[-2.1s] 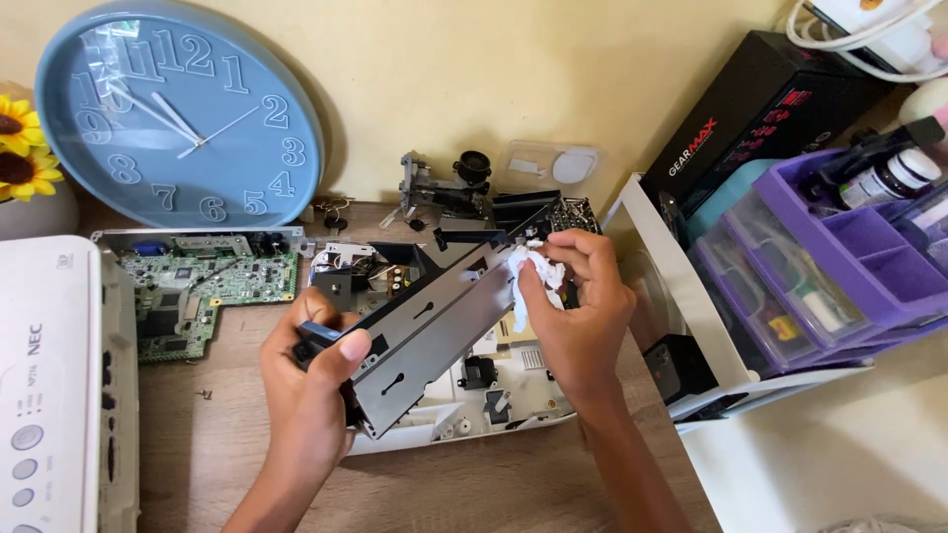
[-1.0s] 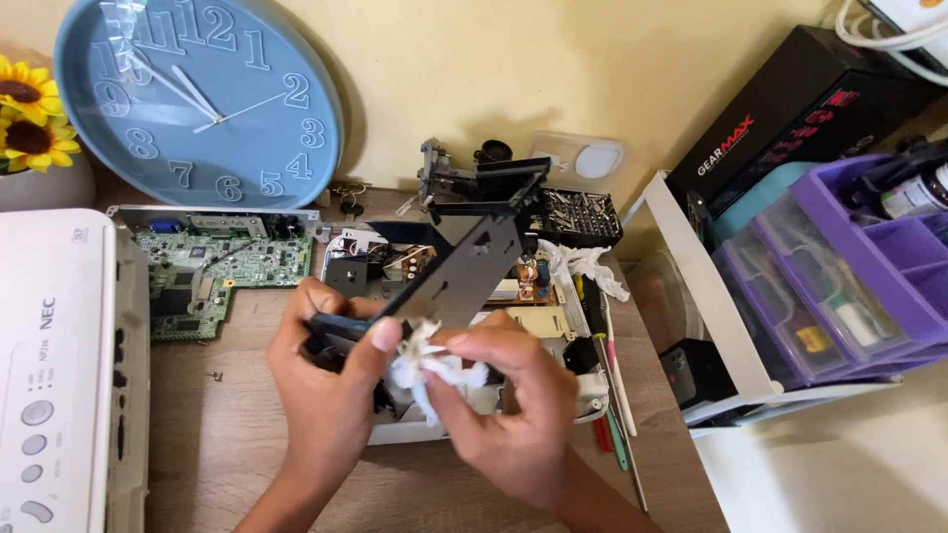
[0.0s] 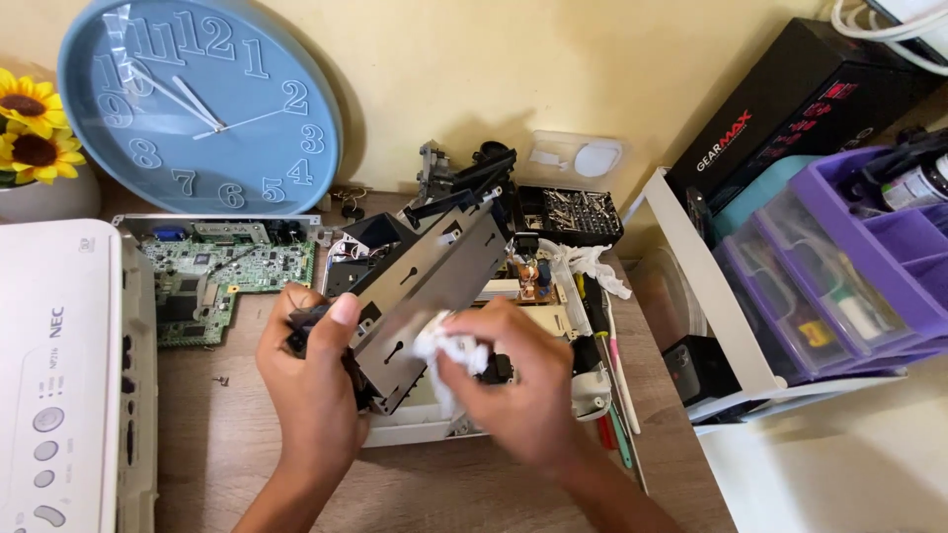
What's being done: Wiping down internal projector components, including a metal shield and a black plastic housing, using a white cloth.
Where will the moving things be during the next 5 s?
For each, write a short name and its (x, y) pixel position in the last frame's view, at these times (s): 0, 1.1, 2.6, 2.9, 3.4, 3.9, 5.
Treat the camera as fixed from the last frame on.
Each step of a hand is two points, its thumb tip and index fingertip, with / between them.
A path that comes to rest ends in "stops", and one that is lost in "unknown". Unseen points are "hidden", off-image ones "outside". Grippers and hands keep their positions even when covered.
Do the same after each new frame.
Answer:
metal shield with black plastic housing: (421, 299) (445, 324) (434, 304) (435, 310) (440, 308) (451, 320) (469, 307)
crumpled white cloth: (450, 348) (539, 266) (454, 350) (511, 297) (546, 258) (547, 259) (450, 356)
left hand: (349, 300)/(315, 341) (392, 325)/(341, 344) (346, 307)/(320, 327) (344, 310)/(315, 339) (346, 309)/(321, 333) (370, 322)/(333, 345) (373, 304)/(376, 343)
right hand: (440, 353)/(449, 331) (533, 254)/(543, 238) (440, 366)/(456, 329) (497, 297)/(517, 266) (533, 254)/(550, 232) (536, 255)/(551, 236) (445, 364)/(455, 340)

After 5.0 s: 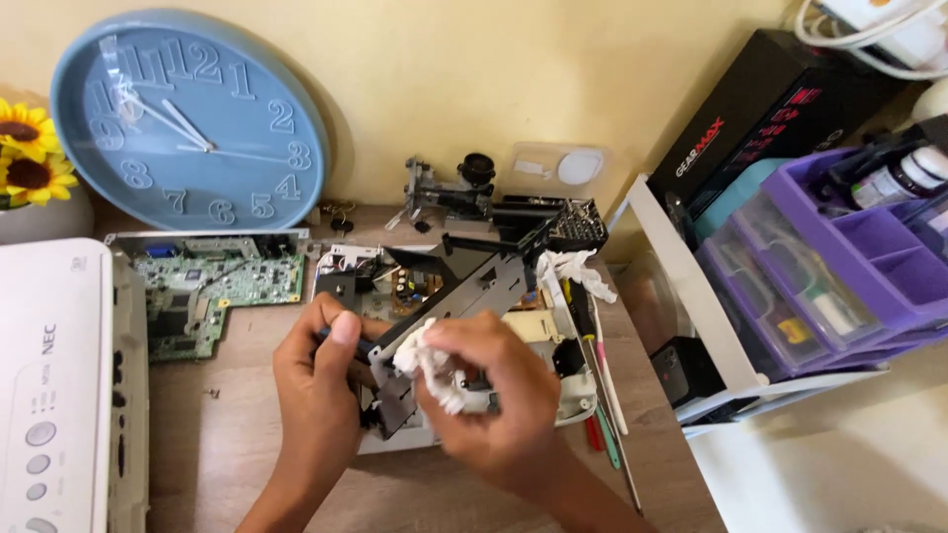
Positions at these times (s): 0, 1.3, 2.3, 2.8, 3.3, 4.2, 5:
metal shield with black plastic housing: (447, 314) (446, 312) (451, 321) (447, 320) (445, 326) (444, 336) (438, 342)
crumpled white cloth: (427, 361) (431, 351) (402, 407) (412, 401) (402, 398) (494, 366) (469, 336)
left hand: (353, 314)/(359, 352) (372, 320)/(375, 355) (366, 318)/(390, 347) (371, 319)/(377, 350) (376, 320)/(366, 356) (339, 301)/(365, 345) (319, 303)/(343, 341)
right hand: (424, 369)/(430, 346) (457, 370)/(412, 366) (428, 390)/(403, 372) (426, 386)/(417, 367) (414, 390)/(395, 369) (506, 370)/(476, 357) (471, 328)/(470, 300)

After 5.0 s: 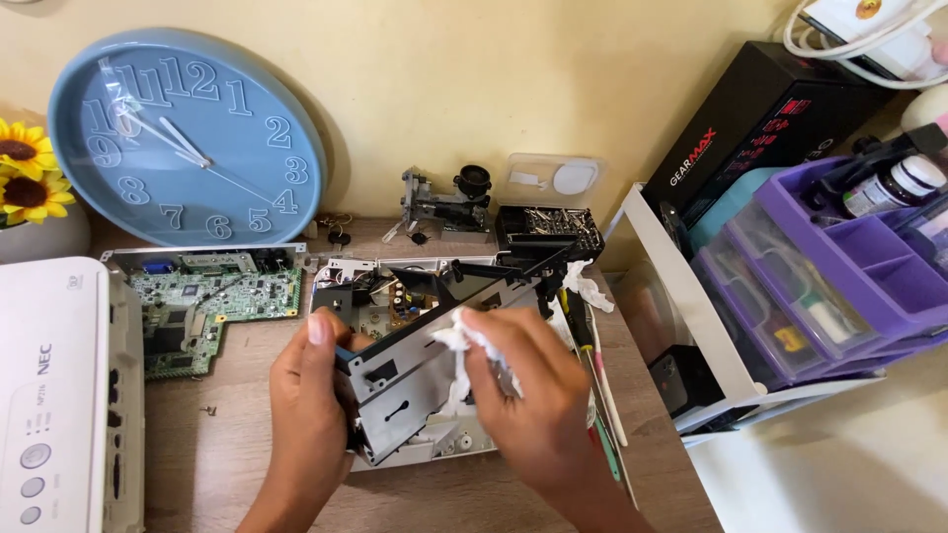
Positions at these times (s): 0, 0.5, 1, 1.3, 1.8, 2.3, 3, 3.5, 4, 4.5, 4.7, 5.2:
metal shield with black plastic housing: (437, 355) (441, 333) (434, 356) (435, 353) (439, 348) (440, 352) (439, 340) (448, 342) (449, 343) (448, 342) (436, 352) (432, 357)
crumpled white cloth: (468, 349) (413, 390) (484, 330) (469, 346) (459, 367) (489, 381) (425, 376) (408, 390) (405, 392) (420, 382) (461, 360) (530, 302)
right hand: (470, 341)/(469, 314) (420, 394)/(412, 361) (494, 317)/(485, 291) (471, 339)/(463, 307) (461, 354)/(456, 327) (490, 357)/(476, 363) (430, 378)/(422, 358) (420, 382)/(409, 372) (411, 389)/(409, 385) (424, 376)/(422, 370) (459, 350)/(464, 338) (536, 290)/(529, 280)

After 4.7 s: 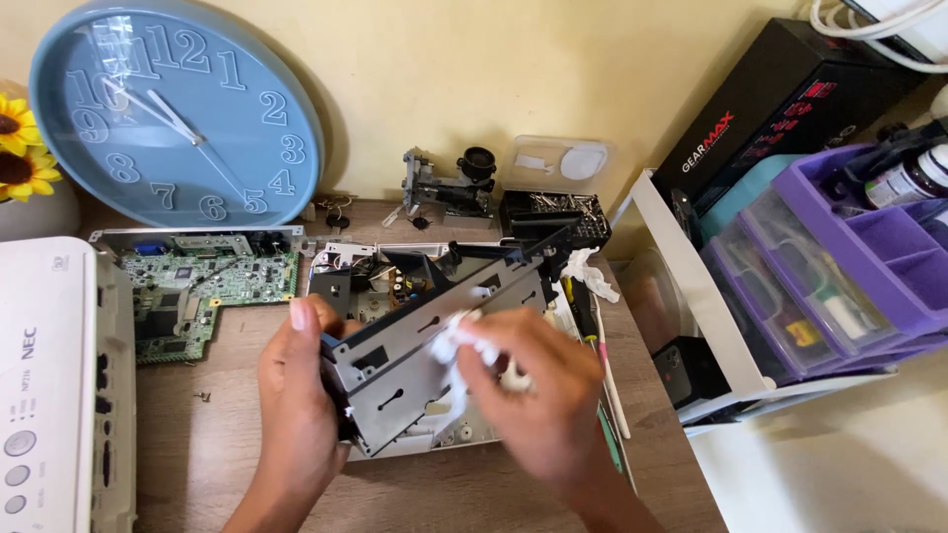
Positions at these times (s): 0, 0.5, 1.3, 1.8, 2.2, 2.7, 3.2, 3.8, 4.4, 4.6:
metal shield with black plastic housing: (436, 343) (431, 348) (435, 346) (447, 353) (450, 356) (442, 352) (434, 347) (438, 348) (438, 359) (441, 361)
crumpled white cloth: (462, 352) (536, 292) (513, 304) (539, 297) (543, 304) (569, 300) (632, 260) (559, 276) (578, 283) (576, 285)
left hand: (301, 306)/(324, 351) (297, 303)/(324, 347) (302, 311)/(330, 345) (327, 322)/(346, 368) (344, 327)/(357, 368) (303, 315)/(327, 349) (279, 301)/(319, 342) (283, 299)/(315, 348) (279, 313)/(316, 352) (285, 313)/(313, 358)
right hand: (461, 342)/(466, 329) (542, 279)/(535, 270) (530, 286)/(516, 268) (525, 285)/(545, 245) (541, 289)/(543, 282) (563, 295)/(571, 245) (645, 259)/(651, 241) (569, 287)/(555, 263) (571, 291)/(625, 203) (572, 293)/(573, 247)

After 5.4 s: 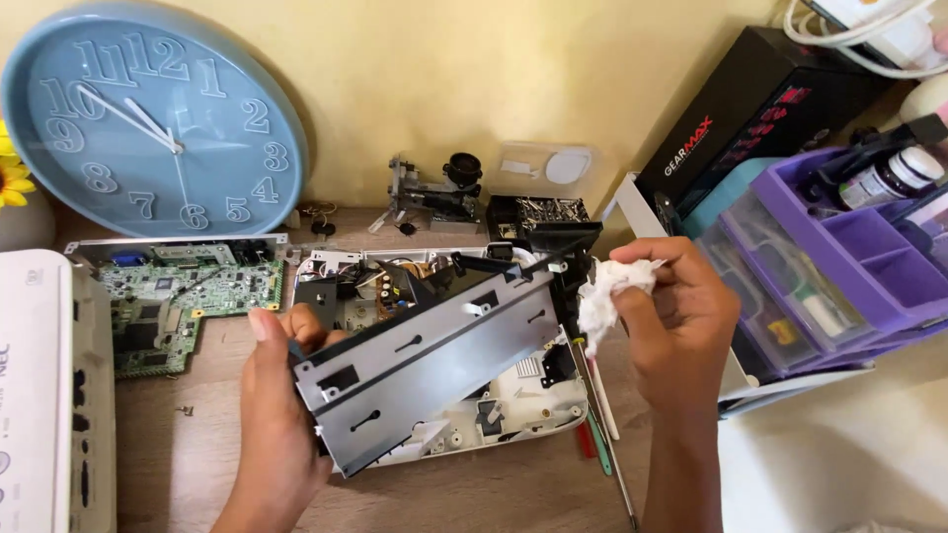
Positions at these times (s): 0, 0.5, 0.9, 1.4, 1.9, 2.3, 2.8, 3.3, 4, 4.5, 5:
crumpled white cloth: (610, 290) (626, 277) (592, 271) (568, 281) (601, 265) (608, 290) (619, 291) (586, 304) (569, 295) (585, 297) (546, 319)
left hand: (257, 314)/(306, 357) (246, 297)/(300, 357) (254, 296)/(304, 360) (245, 300)/(301, 351) (233, 300)/(296, 345) (233, 305)/(299, 348) (236, 305)/(300, 347) (236, 306)/(297, 345) (255, 314)/(297, 363) (263, 324)/(296, 372) (256, 316)/(294, 363)
right hand: (625, 286)/(615, 267) (630, 270)/(633, 253) (596, 275)/(602, 269) (571, 285)/(574, 273) (609, 272)/(618, 265) (630, 293)/(614, 280) (590, 285)/(642, 278) (563, 298)/(556, 237) (537, 282)/(544, 267) (557, 276)/(568, 269) (517, 308)/(521, 283)

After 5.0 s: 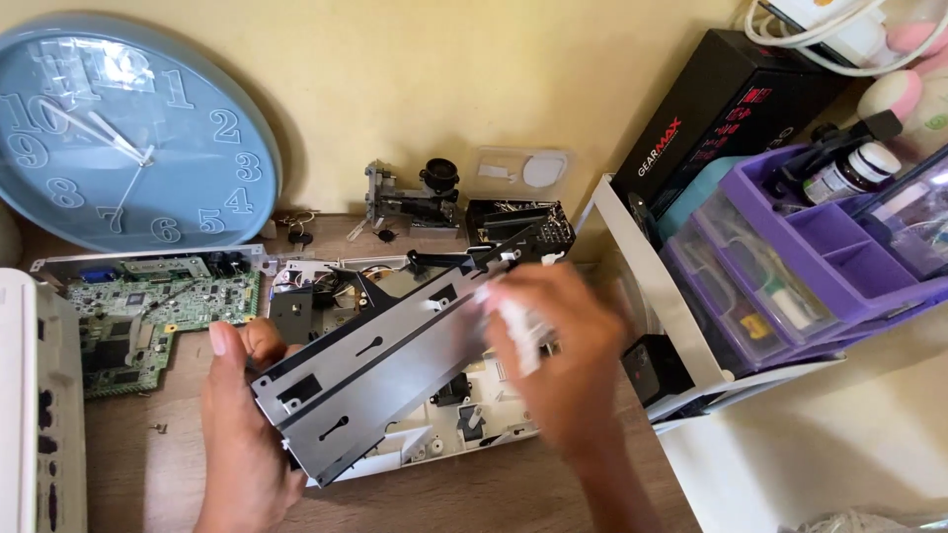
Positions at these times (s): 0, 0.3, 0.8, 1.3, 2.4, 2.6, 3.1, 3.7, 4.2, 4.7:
metal shield with black plastic housing: (394, 361) (389, 356) (391, 351) (394, 342) (374, 343) (376, 348) (389, 339) (391, 341) (374, 328) (367, 325)
crumpled white cloth: (515, 323) (459, 379) (473, 341) (407, 463) (426, 461) (391, 440) (374, 473) (432, 395) (371, 455) (392, 428)
left hand: (218, 331)/(262, 376) (216, 331)/(261, 377) (234, 331)/(280, 372) (255, 337)/(308, 359) (245, 332)/(312, 356) (254, 337)/(331, 355) (252, 329)/(322, 348) (230, 323)/(269, 347) (218, 316)/(299, 300) (208, 318)/(287, 320)
right hand: (487, 313)/(490, 288) (432, 359)/(418, 338) (444, 337)/(447, 312) (374, 449)/(340, 421) (391, 443)/(358, 417) (357, 435)/(337, 411) (350, 448)/(320, 428) (410, 369)/(389, 355) (360, 433)/(345, 415) (407, 410)/(365, 380)

